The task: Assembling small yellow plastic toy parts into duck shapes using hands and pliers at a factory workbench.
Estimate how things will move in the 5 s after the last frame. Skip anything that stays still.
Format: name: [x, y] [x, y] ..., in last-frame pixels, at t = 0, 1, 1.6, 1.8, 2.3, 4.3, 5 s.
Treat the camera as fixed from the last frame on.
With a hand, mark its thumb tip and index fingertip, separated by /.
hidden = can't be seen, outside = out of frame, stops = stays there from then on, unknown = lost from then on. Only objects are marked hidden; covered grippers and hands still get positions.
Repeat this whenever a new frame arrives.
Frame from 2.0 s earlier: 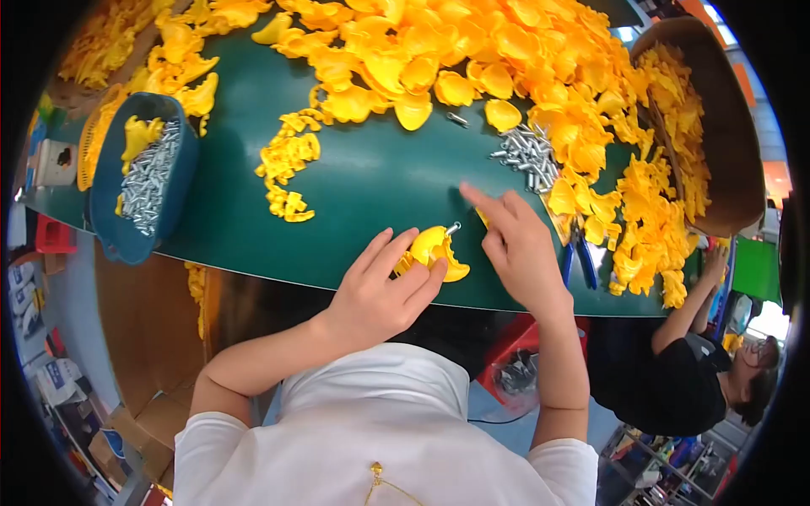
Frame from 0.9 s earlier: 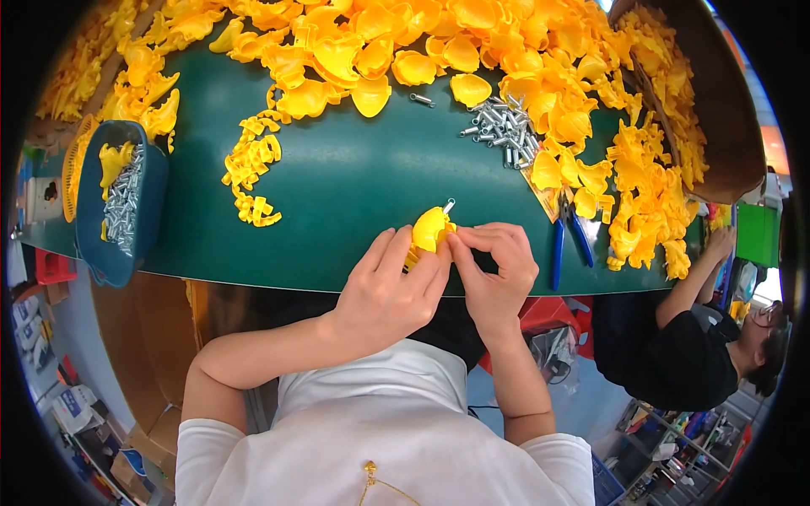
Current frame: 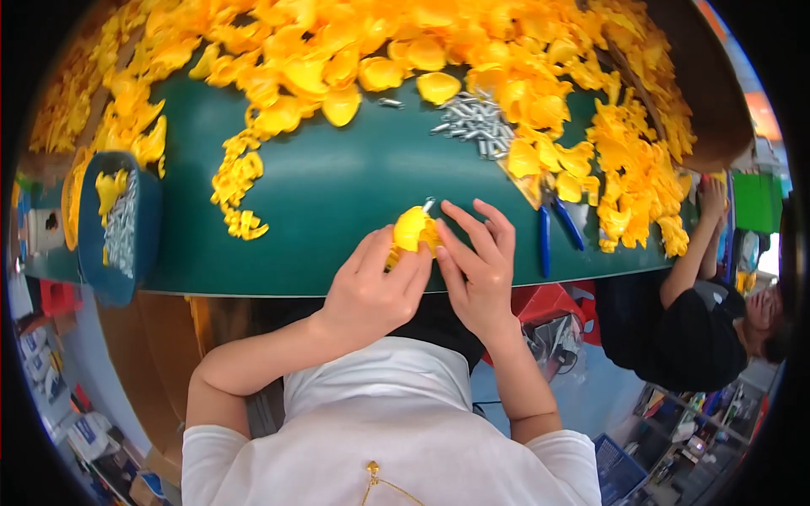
yellow duck shell half with spring: [413, 231] [420, 248] [391, 224] [410, 230] [403, 250] [383, 241] [382, 248]
yellow duck shell half: hidden [578, 164] [502, 221] [483, 222] [444, 248] [411, 253] [488, 204]
left hand: [410, 271]/[418, 248] [378, 219]/[434, 225] [352, 231]/[388, 180] [385, 250]/[401, 177] [410, 289]/[409, 194] [379, 279]/[376, 191] [373, 250]/[389, 190]
right hand: [444, 250]/[438, 228] [533, 162]/[532, 144] [457, 241]/[487, 186] [463, 245]/[482, 206] [420, 282]/[433, 220] [400, 283]/[426, 222] [496, 238]/[501, 209]

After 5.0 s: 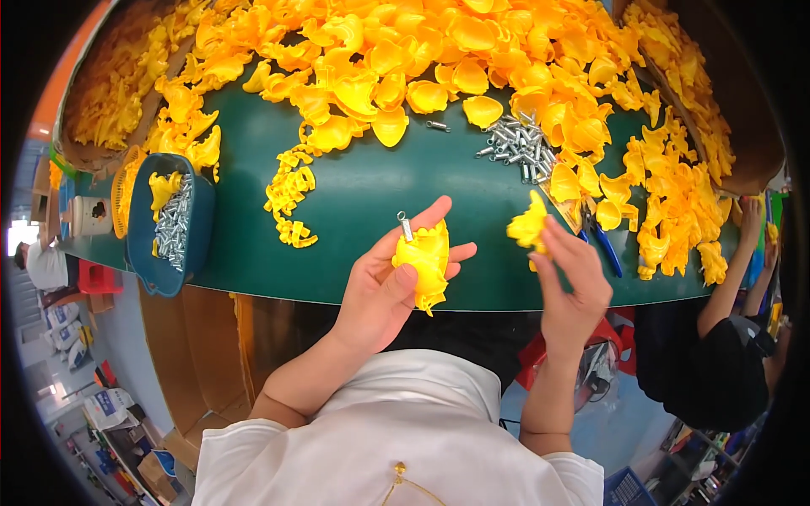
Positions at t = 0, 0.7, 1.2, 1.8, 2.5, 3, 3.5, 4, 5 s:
yellow duck shell half with spring: [424, 262] [464, 266] [454, 280] [444, 273] [449, 263] [445, 266] [441, 250] [446, 249] [438, 268]
yellow duck shell half: [528, 225] [527, 229] [527, 229] [527, 229] [491, 263] [474, 267] [458, 263] [463, 264] [454, 282]
blue-handled cutting pliers: [597, 237] [556, 307] [506, 319] [574, 269] [570, 245] stops
left hand: [414, 264]/[436, 206] [434, 246]/[481, 213] [440, 284]/[489, 231] [420, 257]/[475, 222] [438, 280]/[452, 202] [447, 295]/[456, 208] [426, 252]/[446, 210] [447, 305]/[452, 217] [443, 322]/[449, 249]
right hand: [537, 260]/[544, 230] [524, 323]/[565, 262] [503, 346]/[515, 292] [556, 289]/[588, 250] [479, 294]/[500, 234] [458, 301]/[479, 241] [447, 301]/[490, 238] [456, 301]/[490, 258] [447, 320]/[477, 265]

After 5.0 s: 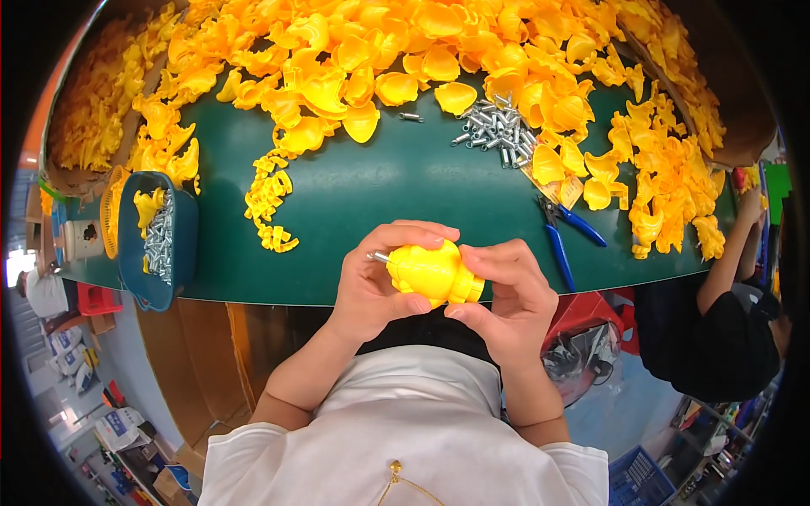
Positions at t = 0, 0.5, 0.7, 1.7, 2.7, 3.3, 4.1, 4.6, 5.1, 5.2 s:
yellow duck shell half with spring: [423, 263] [443, 263] [446, 266] [423, 270] [401, 272] [391, 263] hidden hidden hidden hidden
yellow duck shell half: [437, 277] [455, 277] [456, 280] [430, 280] [390, 290] [387, 277] hidden hidden hidden hidden
yellow duck shell half: hidden hidden hidden hidden hidden hidden [300, 136] [309, 137] [355, 219] [363, 217]
small metal spring: hidden hidden hidden hidden hidden hidden hidden hidden [428, 161] [439, 192]
left hand: [430, 319]/[432, 243] [413, 281]/[451, 235] [413, 266]/[459, 240] [404, 301]/[416, 247] [406, 296]/[394, 253] [418, 290]/[404, 251] [194, 335]/[190, 327] [307, 168]/[308, 149] [366, 232]/[344, 196] [370, 225]/[352, 185]
right hand: [436, 315]/[463, 258] [439, 317]/[488, 269] [443, 285]/[502, 278] [435, 310]/[457, 259] [413, 296]/[416, 268] [415, 276]/[422, 265] [390, 256]/[380, 238] [439, 208]/[436, 192] [439, 174]/[442, 159] [440, 207]/[439, 182]

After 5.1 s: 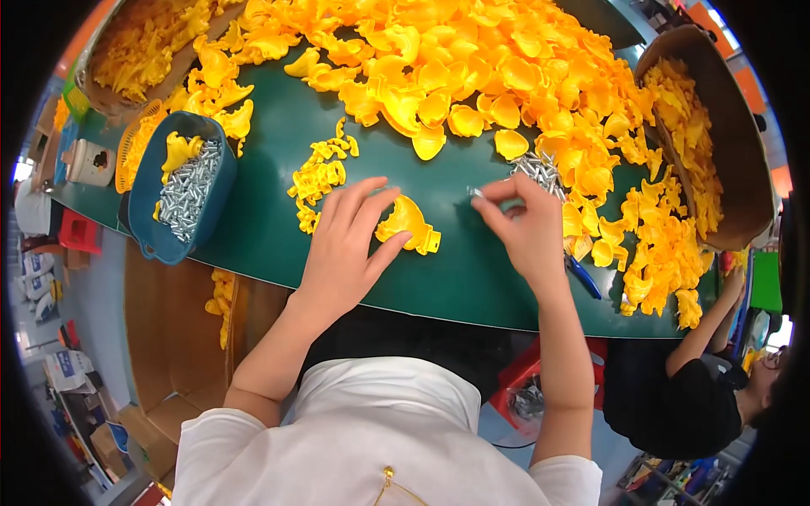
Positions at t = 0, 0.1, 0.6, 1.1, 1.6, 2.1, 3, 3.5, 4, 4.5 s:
yellow duck shell half: [408, 225] [413, 226] [449, 254] [447, 267] [456, 281] [428, 300] [431, 277] [436, 263] [440, 260] [431, 262]
small metal spring: [476, 192] [480, 222] [477, 268] [463, 258] [470, 266] [444, 281] [444, 253] [444, 239] [449, 237] [457, 257]
small yellow plastic insert: hidden hidden hidden hidden hidden hidden [338, 166] [460, 200] [455, 263] hidden
left hand: [408, 240]/[399, 202] [411, 235]/[408, 194] [444, 243]/[453, 232] [449, 262]/[464, 250] [452, 279]/[462, 265] [434, 298]/[440, 289] [418, 293]/[431, 270] [427, 294]/[433, 277] [432, 290]/[432, 284] [408, 288]/[420, 272]
right hand: [483, 207]/[489, 194] [478, 236]/[482, 214] [481, 278]/[480, 262] [468, 267]/[469, 254] [475, 274]/[481, 255] [447, 289]/[452, 280] [341, 173]/[355, 165] [463, 213]/[466, 206] [463, 268]/[465, 259] [456, 296]/[457, 286]

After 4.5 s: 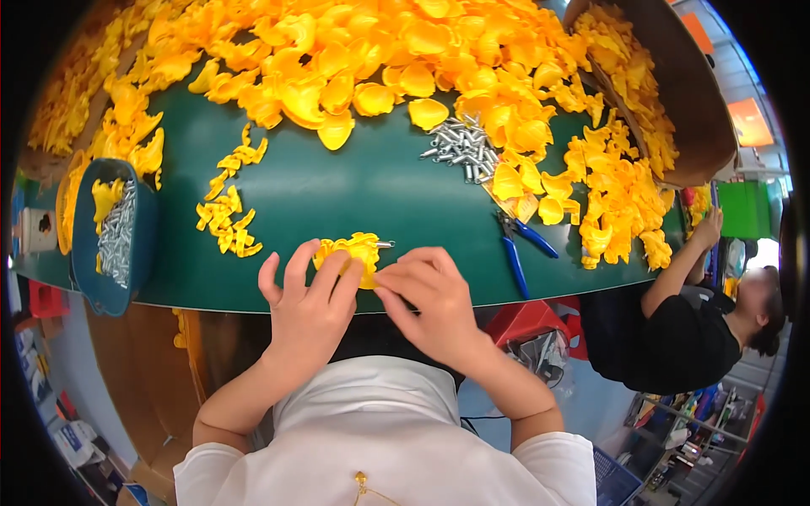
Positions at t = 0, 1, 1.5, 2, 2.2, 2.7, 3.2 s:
yellow duck shell half: [354, 258] [369, 257] [364, 253] [365, 254] [365, 253] [386, 268] [390, 281]
small metal spring: [385, 244] [397, 279] [398, 278] [398, 276] [402, 273] [393, 256] [384, 237]
left hand: [342, 288]/[349, 269] [361, 293]/[366, 274] [362, 292]/[366, 276] [362, 293]/[369, 275] [363, 288]/[371, 272] [363, 317]/[349, 257] [355, 264]/[397, 242]
right hand: [391, 286]/[390, 276] [394, 247]/[395, 239] [388, 247]/[396, 242] [390, 261]/[382, 238] [393, 256]/[377, 231] [406, 266]/[389, 235] [507, 138]/[510, 128]

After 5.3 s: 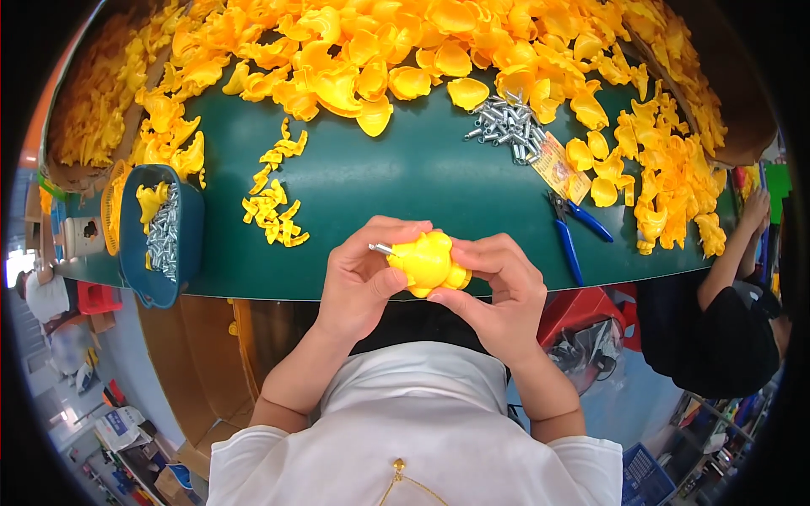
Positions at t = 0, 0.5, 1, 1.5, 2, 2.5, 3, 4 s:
yellow duck shell half: [420, 256] [431, 242] [406, 256] [405, 257] [398, 251] [392, 249] [202, 358] hidden
small metal spring: [381, 248] [390, 228] [446, 267] [447, 265] [447, 256] hidden hidden hidden
yellow duck shell half: [433, 267] [441, 256] [409, 269] [408, 269] [402, 263] [398, 264] [204, 367] hidden
left hand: [401, 279]/[411, 237] [393, 273]/[414, 203] [411, 281]/[399, 250] [418, 279]/[403, 250] [386, 273]/[382, 229] [385, 273]/[382, 232] [206, 364]/[189, 346] [374, 196]/[372, 182]
right hand: [434, 298]/[453, 255] [437, 293]/[466, 243] [412, 292]/[419, 260] [421, 277]/[428, 256] [421, 262]/[427, 235] [397, 284]/[412, 241] [385, 244]/[383, 242] [473, 206]/[475, 203]

